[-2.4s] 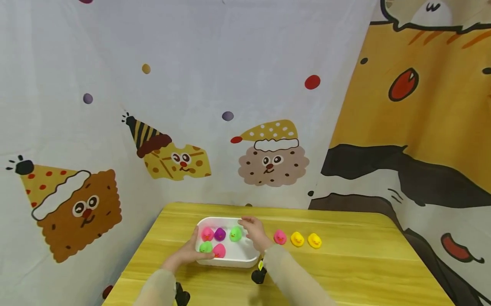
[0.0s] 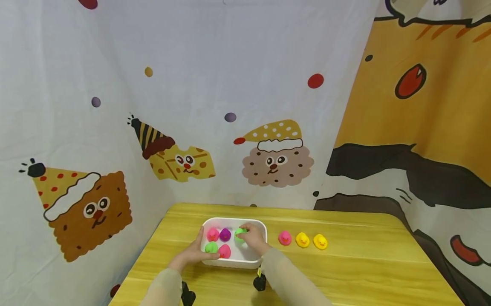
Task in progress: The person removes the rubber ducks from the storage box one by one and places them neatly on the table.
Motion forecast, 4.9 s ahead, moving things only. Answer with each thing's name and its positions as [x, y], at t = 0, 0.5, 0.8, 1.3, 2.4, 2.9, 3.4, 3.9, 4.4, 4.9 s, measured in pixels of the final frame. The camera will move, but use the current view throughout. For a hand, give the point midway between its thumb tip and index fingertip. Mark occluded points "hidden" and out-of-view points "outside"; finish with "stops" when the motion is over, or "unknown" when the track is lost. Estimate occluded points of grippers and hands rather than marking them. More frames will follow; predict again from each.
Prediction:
green rubber duck: [240, 234] [243, 227] [249, 223] [262, 218] [308, 221] [326, 228] [337, 235] [338, 242] stops
right hand: [239, 233] [242, 225] [249, 221] [263, 215] [310, 218] [329, 225] [338, 233] [340, 240] stops

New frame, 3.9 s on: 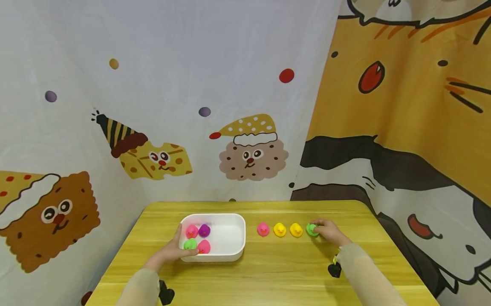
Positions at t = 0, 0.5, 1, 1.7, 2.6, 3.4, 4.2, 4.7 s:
right hand: [314, 228] [315, 228] [315, 228] [304, 213] [245, 220] [208, 232] [201, 243] [200, 247]

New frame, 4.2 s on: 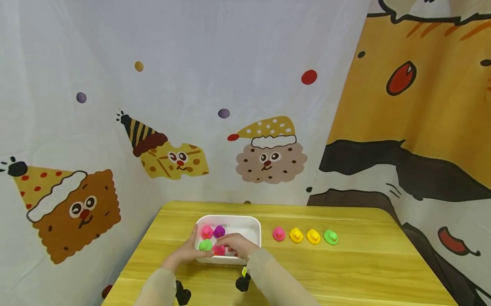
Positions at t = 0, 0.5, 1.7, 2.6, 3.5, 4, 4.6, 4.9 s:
pink rubber duck: [219, 250] [219, 251] [220, 250] [223, 238] [233, 234] [242, 232] [254, 228] [262, 229]
right hand: [216, 244] [215, 248] [216, 249] [222, 237] [232, 236] [241, 233] [255, 228] [262, 228]

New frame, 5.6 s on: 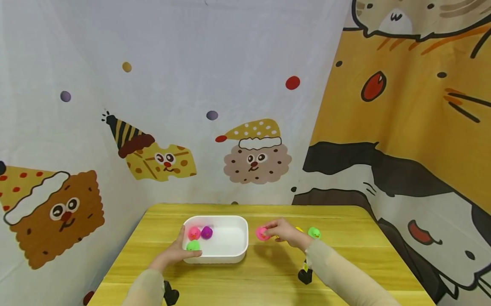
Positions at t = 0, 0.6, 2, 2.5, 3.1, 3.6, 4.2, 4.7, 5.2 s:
pink rubber duck: [262, 233] [266, 242] [268, 250] stops
right hand: [263, 233] [267, 242] [268, 251] [268, 251] [268, 242] [254, 228] [232, 222] [217, 224] [210, 229]

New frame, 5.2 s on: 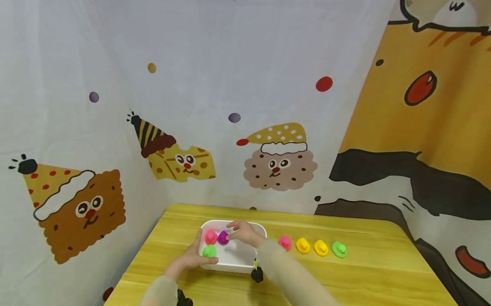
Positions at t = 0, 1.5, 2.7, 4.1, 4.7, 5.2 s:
purple rubber duck: [223, 238] [224, 240] [233, 237] [245, 230] [255, 228] [267, 229]
right hand: [227, 234] [222, 245] [232, 241] [244, 232] [254, 230] [267, 230]

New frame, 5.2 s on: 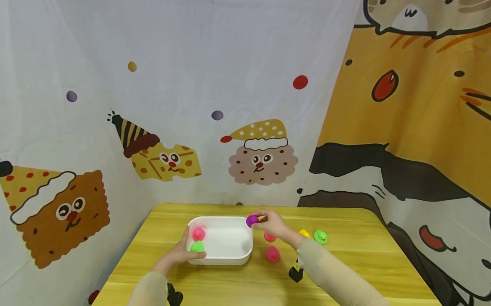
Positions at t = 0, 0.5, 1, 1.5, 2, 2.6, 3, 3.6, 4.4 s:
purple rubber duck: [252, 221] [265, 225] [276, 233] [286, 241] [290, 249] [290, 251] stops
right hand: [252, 223] [265, 227] [277, 235] [286, 244] [291, 253] stops

